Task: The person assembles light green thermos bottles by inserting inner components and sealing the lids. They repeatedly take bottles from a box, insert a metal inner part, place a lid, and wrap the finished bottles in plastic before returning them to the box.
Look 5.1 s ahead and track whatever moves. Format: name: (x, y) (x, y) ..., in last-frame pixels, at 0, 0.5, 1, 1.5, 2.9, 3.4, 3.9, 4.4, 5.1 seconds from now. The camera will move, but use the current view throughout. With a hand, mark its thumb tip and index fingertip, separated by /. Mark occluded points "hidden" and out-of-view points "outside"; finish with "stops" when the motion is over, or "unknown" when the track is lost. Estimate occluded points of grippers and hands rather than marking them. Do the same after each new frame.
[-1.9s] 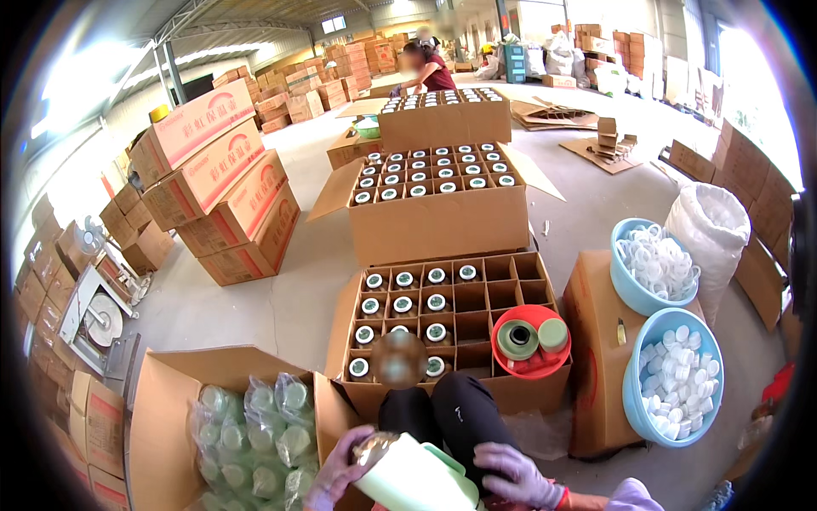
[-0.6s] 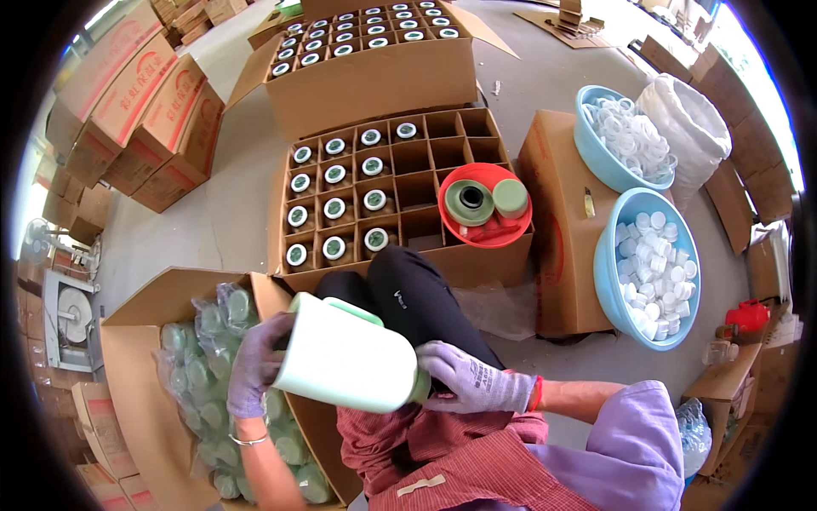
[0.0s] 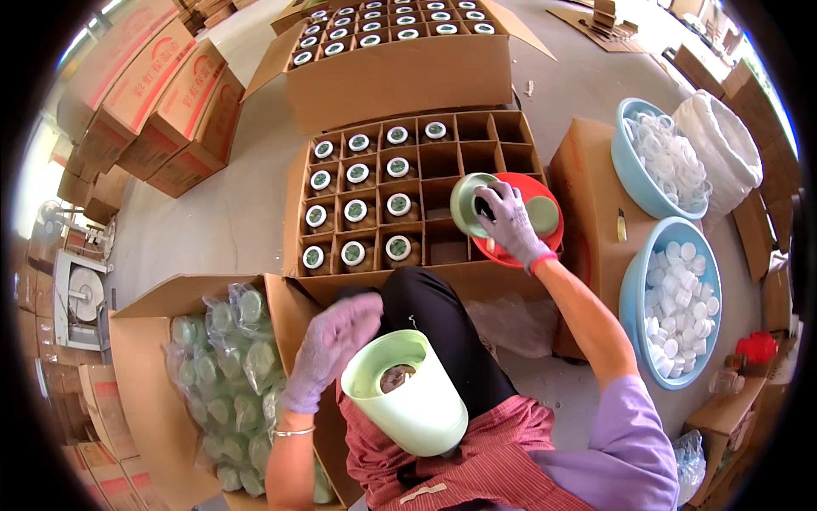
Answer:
light green thermos body with handle: (408, 395) (408, 395) (408, 395) (418, 400) (471, 403) (460, 431) (466, 433) (451, 448) (451, 408)
round green base cap with black center: (476, 204) (384, 295) (336, 306) (384, 379) (491, 391) (468, 454) (475, 442) (453, 491) (492, 421)
left hand: (378, 322)/(383, 302) (398, 325)/(379, 269) (364, 331)/(354, 269) (390, 381)/(391, 343) (423, 387)/(428, 373) (455, 404)/(466, 390) (435, 395)/(457, 392) (453, 395)/(474, 396) (406, 381)/(421, 375)
right hand: (483, 217)/(479, 192) (401, 268)/(381, 278) (370, 289)/(361, 251) (404, 301)/(394, 288) (487, 367)/(458, 331) (474, 438)/(438, 396) (475, 427)/(444, 383) (486, 501)/(429, 449) (490, 385)/(465, 349)

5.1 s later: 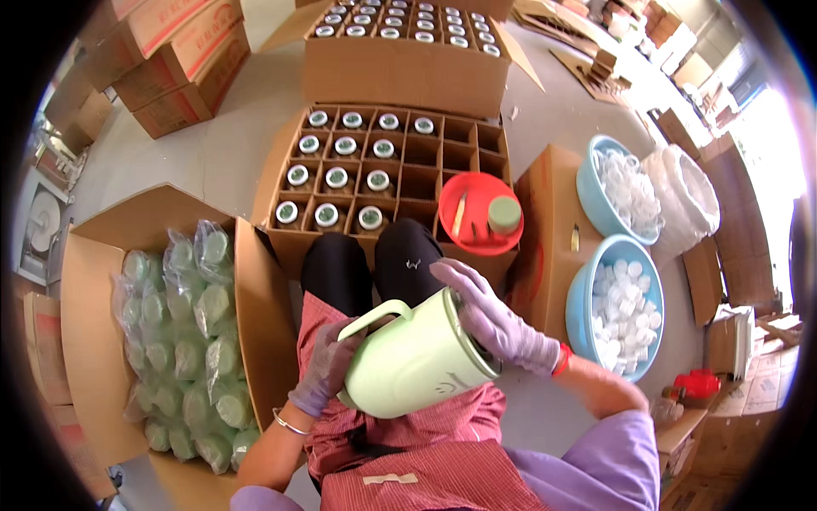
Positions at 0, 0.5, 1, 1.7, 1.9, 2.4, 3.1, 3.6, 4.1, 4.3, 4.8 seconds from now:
light green thermos body with handle: (411, 358) (415, 307) (421, 305) (311, 311) (308, 309) (309, 326) (338, 355) (273, 312) (319, 271) (318, 268) (315, 248)
round green base cap with black center: (474, 333) (483, 300) (485, 300) (349, 291) (343, 292) (354, 324) (366, 294) hidden hidden hidden hidden
red pronged wrench: (484, 239) (484, 239) (484, 239) (478, 240) (471, 226) (393, 298) (470, 230) (494, 237) stops
white stopper: hidden hidden hidden hidden hidden hidden hidden (632, 268) (475, 285) (434, 274) (421, 242)
left hand: (370, 325)/(381, 327) (380, 296)/(385, 283) (381, 281)/(394, 273) (253, 280)/(256, 276) (255, 282)/(260, 275) (305, 258)/(314, 277) (294, 337)/(303, 308) (280, 331)/(285, 320) (311, 319)/(318, 302) (325, 329)/(327, 312) (321, 295)/(323, 280)
right hand: (460, 320)/(439, 285) (474, 261)/(453, 241) (470, 264)/(460, 234) (478, 242)/(478, 238) (470, 219)/(467, 221) (399, 323)/(390, 314) (462, 231)/(468, 229) (618, 274)/(631, 265) (481, 301)/(499, 255) (412, 294)/(442, 236) (416, 239)/(415, 209)

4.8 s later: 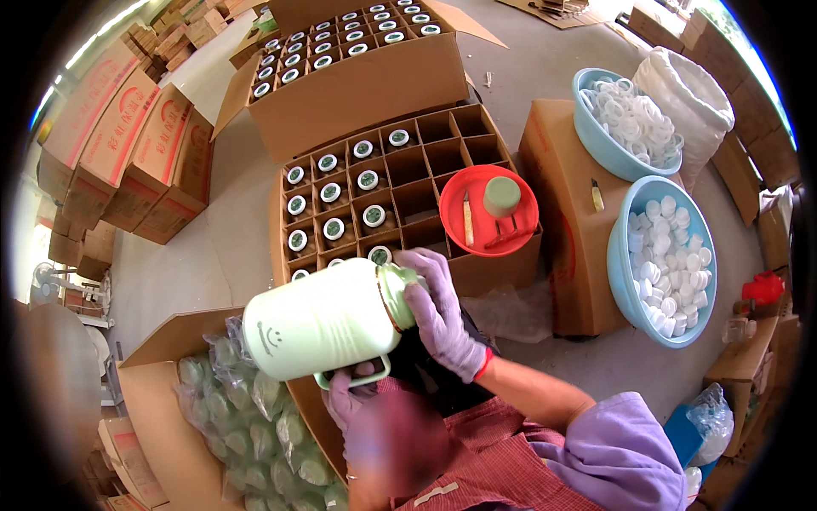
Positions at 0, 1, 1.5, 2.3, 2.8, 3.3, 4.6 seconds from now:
light green thermos body with handle: (327, 321) (304, 317) (284, 329) (427, 402) (399, 362) (399, 362) (431, 423)
light green cup lid: (502, 197) (398, 283) (367, 316) (391, 356) (384, 346) (384, 346) (392, 366)
clear plastic bag: (194, 376) (194, 376) (194, 376) (194, 376) (193, 375) (160, 372) (388, 351)
left hand: (343, 371)/(341, 355) (322, 378)/(307, 362) (294, 391)/(301, 377) (233, 363)/(218, 351) (212, 377)/(202, 375) (123, 418)/(114, 389) (363, 442)/(371, 421)
right hand: (408, 294)/(397, 261) (401, 281)/(379, 245) (376, 360)/(364, 346) (377, 353)/(372, 333) (382, 275)/(383, 272) (297, 349)/(242, 282) (487, 400)/(481, 395)

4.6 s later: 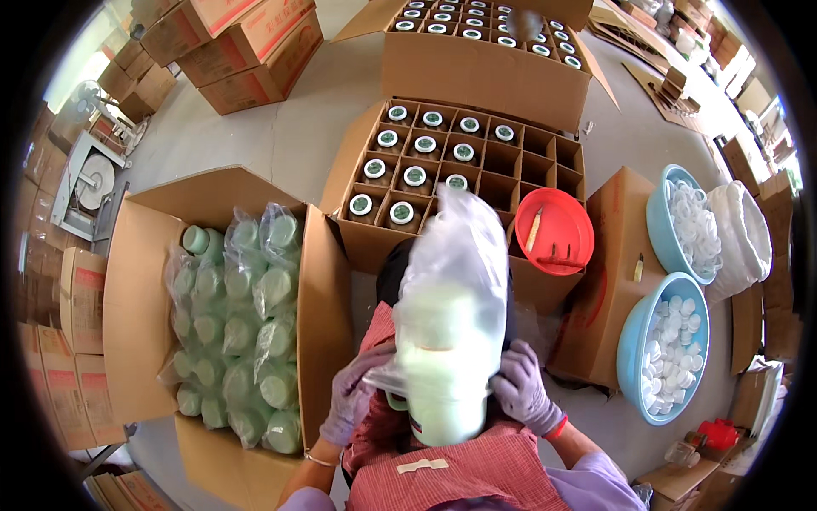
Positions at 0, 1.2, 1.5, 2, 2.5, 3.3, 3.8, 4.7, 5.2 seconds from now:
light green thermos body with handle: (446, 387) (282, 342) (177, 267) (224, 246) (216, 239) stops
light green cup lid: (446, 316) (223, 366) (219, 295) (223, 237) (215, 232) stops
clear plastic bag: (449, 300) (264, 352) (173, 274) (221, 245) (215, 238) stops
light green thermos body with handle: (209, 248) (209, 248) (209, 248) (209, 248) (209, 248) (224, 256) (152, 228) (453, 378) (449, 362)
light green cup lid: (195, 239) (195, 239) (195, 239) (195, 239) (195, 239) (213, 247) (107, 228) (422, 304) (554, 209)
left hand: (376, 378)/(389, 361) (287, 385)/(298, 365) (205, 291)/(200, 280) (258, 272)/(254, 267) (183, 232)/(187, 233) (216, 273)/(216, 273) (136, 265)/(133, 256) (389, 307)/(390, 267) (439, 314)/(430, 283)
right hand: (496, 389)/(495, 381) (328, 305)/(323, 300) (300, 273)/(286, 247) (310, 269)/(292, 237) (313, 261)/(297, 233) (308, 268)/(292, 241) (302, 267)/(289, 236) (432, 301)/(426, 260) (542, 209)/(565, 207)

